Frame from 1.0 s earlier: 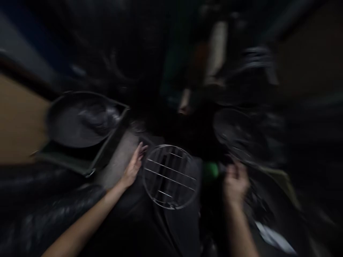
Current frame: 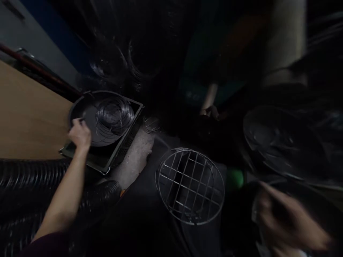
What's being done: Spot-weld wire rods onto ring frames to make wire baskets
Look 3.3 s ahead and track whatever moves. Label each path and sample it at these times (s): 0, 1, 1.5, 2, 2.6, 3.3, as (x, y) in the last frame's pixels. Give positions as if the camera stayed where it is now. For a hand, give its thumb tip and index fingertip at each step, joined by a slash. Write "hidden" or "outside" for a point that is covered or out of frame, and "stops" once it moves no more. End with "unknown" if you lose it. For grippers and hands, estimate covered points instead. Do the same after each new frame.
wire ring: (95, 123) (188, 188) (189, 185) (193, 186) (187, 190) (189, 186)
left hand: (85, 123)/(83, 120) (178, 155)/(182, 148) (177, 155)/(183, 148) (177, 156)/(182, 150) (169, 151)/(175, 147) (181, 160)/(186, 151)
right hand: (244, 200)/(239, 189) (225, 209)/(219, 194) (217, 207)/(219, 193) (203, 220)/(212, 207) (209, 223)/(216, 206) (218, 209)/(222, 192)

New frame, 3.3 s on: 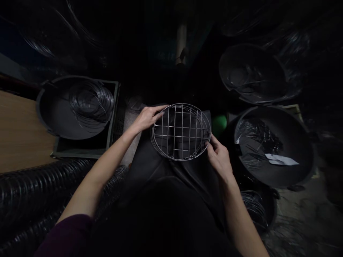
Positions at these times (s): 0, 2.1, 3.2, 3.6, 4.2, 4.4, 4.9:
round wire basket: (181, 131) (180, 110) (180, 121) (181, 121) (183, 118) (182, 119) (183, 99)
short wire rod: hidden hidden hidden (242, 147) (248, 134) (193, 130) (180, 102)
left hand: (167, 113)/(170, 105) (164, 118)/(171, 65) (172, 132)/(174, 105) (171, 130)/(174, 103) (172, 130)/(176, 102) (173, 130)/(178, 108) (168, 114)/(174, 86)
right hand: (206, 141)/(207, 130) (234, 137)/(233, 137) (241, 144)/(242, 142) (242, 146)/(246, 145) (243, 137)/(243, 133) (197, 131)/(195, 133) (186, 112)/(178, 106)

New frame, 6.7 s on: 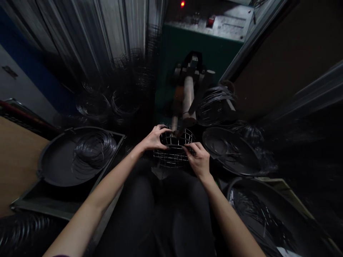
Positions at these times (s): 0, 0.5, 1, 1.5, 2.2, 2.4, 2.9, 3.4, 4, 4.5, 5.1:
round wire basket: (174, 147) (173, 144) (170, 138) (159, 146) (170, 158) (174, 156) (173, 151) (172, 150) (172, 144) (171, 136) (171, 133)
short wire rod: hidden hidden hidden (164, 163) (168, 158) (173, 157) (174, 148) (181, 147) (184, 139) hidden hidden
left hand: (167, 149)/(171, 132) (169, 140)/(172, 125) (157, 146)/(147, 127) (150, 155)/(147, 135) (161, 168)/(166, 150) (166, 165)/(170, 148) (167, 157)/(171, 140) (168, 150)/(171, 134) (170, 138)/(170, 122) (161, 149)/(152, 126) (157, 151)/(150, 124)
right hand: (184, 147)/(184, 146) (183, 135)/(183, 138) (198, 202)/(194, 201) (166, 167)/(168, 168) (171, 172)/(167, 161) (178, 167)/(172, 158) (178, 157)/(173, 150) (183, 150)/(182, 149) (189, 142)/(189, 140) (229, 210)/(231, 214) (245, 206)/(248, 206)

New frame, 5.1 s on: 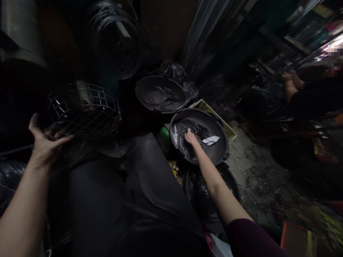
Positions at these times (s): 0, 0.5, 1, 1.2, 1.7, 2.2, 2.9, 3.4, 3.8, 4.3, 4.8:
round wire basket: (85, 112) (83, 143) (96, 149) (100, 148) (93, 148) (89, 136) (85, 133) (79, 125) (82, 120) (88, 152) (91, 141)
short wire rod: hidden (185, 138) (139, 149) (113, 152) (90, 147) (87, 133) (88, 123) (88, 111) hidden hidden hidden
short wire rod: hidden hidden hidden hidden hidden hidden hidden hidden hidden (92, 154) (90, 141)
left hand: (74, 145)/(38, 115) (71, 165)/(19, 139) (96, 162)/(81, 137) (98, 163)/(91, 141) (88, 164)/(77, 141) (83, 150)/(71, 126) (77, 137)/(65, 115) (70, 125)/(53, 100) (70, 142)/(36, 121) (83, 166)/(78, 144) (83, 156)/(77, 132)
right hand: (183, 134)/(186, 133) (184, 135)/(186, 138) (140, 152)/(142, 145) (113, 156)/(117, 152) (102, 155)/(93, 151) (97, 140)/(89, 137) (89, 124)/(98, 124) (91, 108)/(100, 109) (146, 156)/(147, 154) (97, 159)/(97, 158) (101, 147)/(91, 144)

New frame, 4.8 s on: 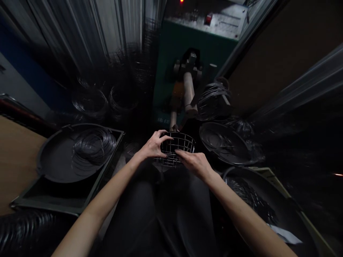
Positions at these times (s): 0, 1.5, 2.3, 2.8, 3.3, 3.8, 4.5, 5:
round wire basket: (175, 149) (172, 139) (175, 129) (172, 127) (169, 149) (174, 152) (174, 147) (174, 145)
short wire rod: (175, 148) (180, 132) hidden hidden hidden hidden hidden hidden
short wire rod: hidden hidden hidden (241, 217) (206, 169) (174, 152) (176, 146) (179, 140)
left hand: (164, 155)/(172, 140) (168, 135)/(172, 121) (163, 142)/(157, 120) (158, 146)/(154, 120) (159, 157)/(154, 130) (163, 159)/(171, 143) (166, 153)/(173, 136) (167, 148)/(172, 131)
right hand: (180, 157)/(174, 151) (183, 131)/(185, 134) (236, 187)/(237, 188) (242, 210)/(245, 212) (210, 177)/(208, 176) (178, 161)/(174, 154) (180, 152)/(176, 149) (182, 146)/(179, 142)

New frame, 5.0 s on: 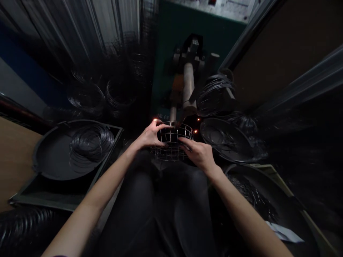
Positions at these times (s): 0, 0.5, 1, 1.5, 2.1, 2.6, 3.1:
round wire basket: (173, 143) (171, 136) (172, 131) (170, 149) (175, 144) (172, 143) (171, 138)
short wire rod: (178, 138) (183, 130) hidden hidden hidden hidden hidden
short wire rod: hidden hidden hidden (173, 155) (176, 141) (175, 137) (181, 133)
left hand: (166, 146)/(171, 128) (168, 135)/(171, 118) (158, 139)/(150, 118) (163, 159)/(167, 143) (169, 151)/(174, 134) (168, 146)/(171, 129) (169, 136)/(171, 120)
right hand: (182, 144)/(179, 140) (183, 132)/(184, 132) (201, 185)/(197, 186) (175, 160)/(173, 160) (179, 150)/(175, 144) (178, 145)/(174, 138) (184, 135)/(183, 134)

